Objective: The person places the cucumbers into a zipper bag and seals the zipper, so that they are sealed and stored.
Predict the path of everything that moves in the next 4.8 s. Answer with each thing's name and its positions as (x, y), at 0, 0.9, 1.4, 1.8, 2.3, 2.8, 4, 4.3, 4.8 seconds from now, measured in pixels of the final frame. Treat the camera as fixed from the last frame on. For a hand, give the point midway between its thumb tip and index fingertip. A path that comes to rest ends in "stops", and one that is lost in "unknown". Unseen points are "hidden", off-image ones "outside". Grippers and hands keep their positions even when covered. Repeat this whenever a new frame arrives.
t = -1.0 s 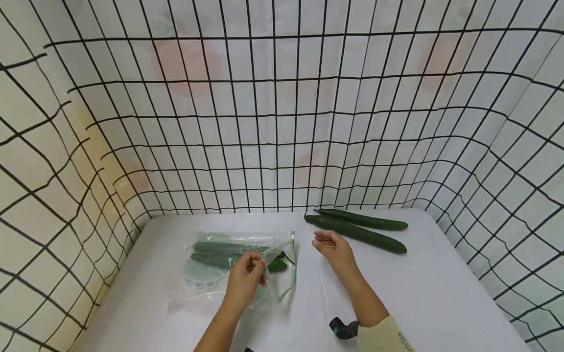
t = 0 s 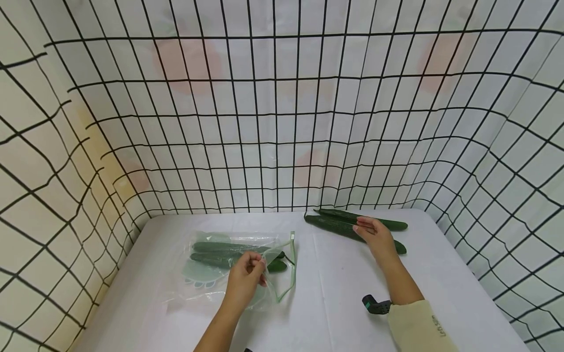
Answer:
thick green cucumber: (352, 232) (352, 232) (354, 231) (352, 232) (353, 232) (353, 232) (358, 243) (357, 247) (357, 259)
right hand: (359, 221) (374, 223) (381, 233) (381, 237) (380, 240) (383, 242) (390, 254) (391, 257) (391, 265)

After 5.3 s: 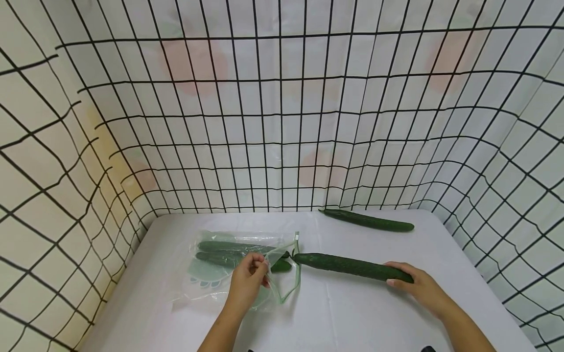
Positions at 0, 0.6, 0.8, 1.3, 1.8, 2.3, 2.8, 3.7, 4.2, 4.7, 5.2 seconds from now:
thick green cucumber: (354, 267) (340, 272) (336, 273) (322, 274) (309, 273) (296, 274) (285, 277) (284, 277) (273, 276) (266, 276) (266, 277)
right hand: (389, 270) (374, 272) (370, 272) (357, 272) (345, 271) (332, 270) (320, 274) (322, 274) (309, 274) (300, 276) (310, 278)

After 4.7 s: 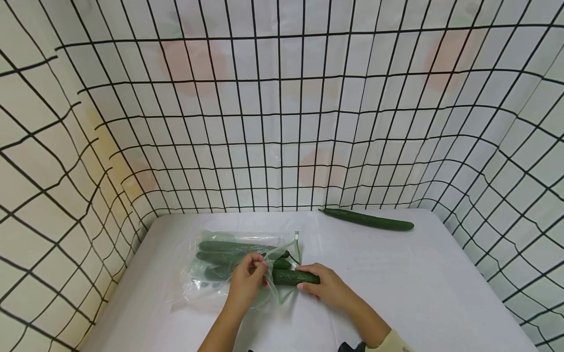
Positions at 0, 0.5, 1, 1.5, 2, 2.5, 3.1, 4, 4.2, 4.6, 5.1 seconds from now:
thick green cucumber: (266, 276) (266, 276) (253, 275) (235, 273) (231, 273) stops
right hand: (300, 275) (310, 277) (301, 275) (290, 275) (287, 279) (292, 274) (312, 258) (343, 235) (350, 231) (362, 222) (375, 218)

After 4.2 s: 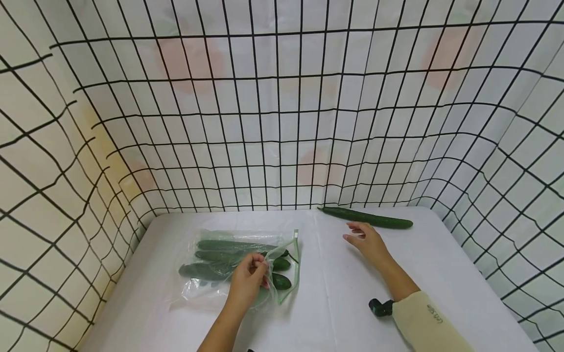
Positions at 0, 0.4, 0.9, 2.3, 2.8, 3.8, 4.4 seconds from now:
slender green cucumber: (368, 218) (368, 218) (368, 218) (363, 221) (365, 225) (369, 233) (370, 243)
right hand: (349, 229) (361, 220) (374, 216) (391, 230) (391, 234) (397, 242) (399, 252)

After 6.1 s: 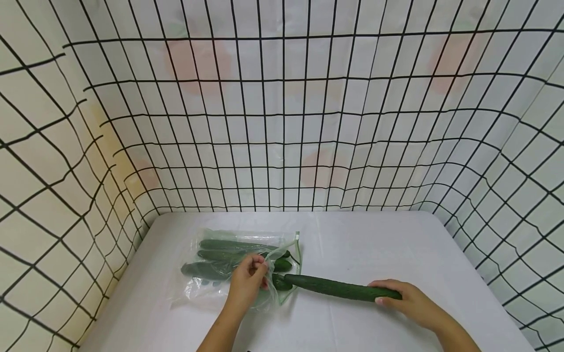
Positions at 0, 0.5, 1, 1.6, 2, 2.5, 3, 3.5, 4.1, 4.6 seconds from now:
slender green cucumber: (343, 289) (331, 294) (320, 291) (310, 291) (298, 291) (289, 294) (289, 295) (276, 290) (267, 289) (269, 291)
right hand: (376, 290) (365, 293) (354, 289) (345, 288) (333, 288) (322, 289) (323, 292) (309, 286) (299, 286) (310, 288)

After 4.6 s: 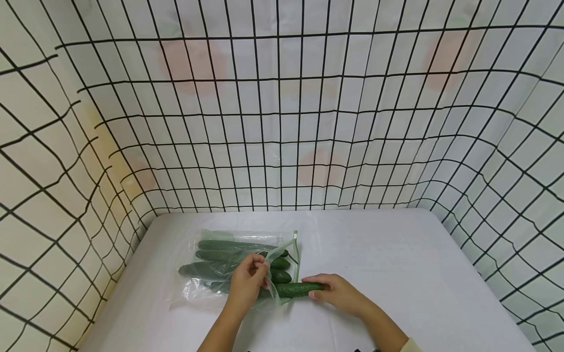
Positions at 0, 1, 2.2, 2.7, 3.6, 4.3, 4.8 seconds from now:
clear zipper bag: (231, 266) (231, 266) (231, 265) (228, 266) (240, 261) (249, 248) (266, 231)
slender green cucumber: (268, 290) (241, 288) (229, 287) (220, 285) hidden hidden hidden
left hand: (273, 263) (273, 263) (272, 263) (267, 260) (252, 231) (235, 201) (227, 184)
right hand: (309, 287) (284, 286) (283, 288) (304, 266) (295, 239) (299, 226) (321, 200)

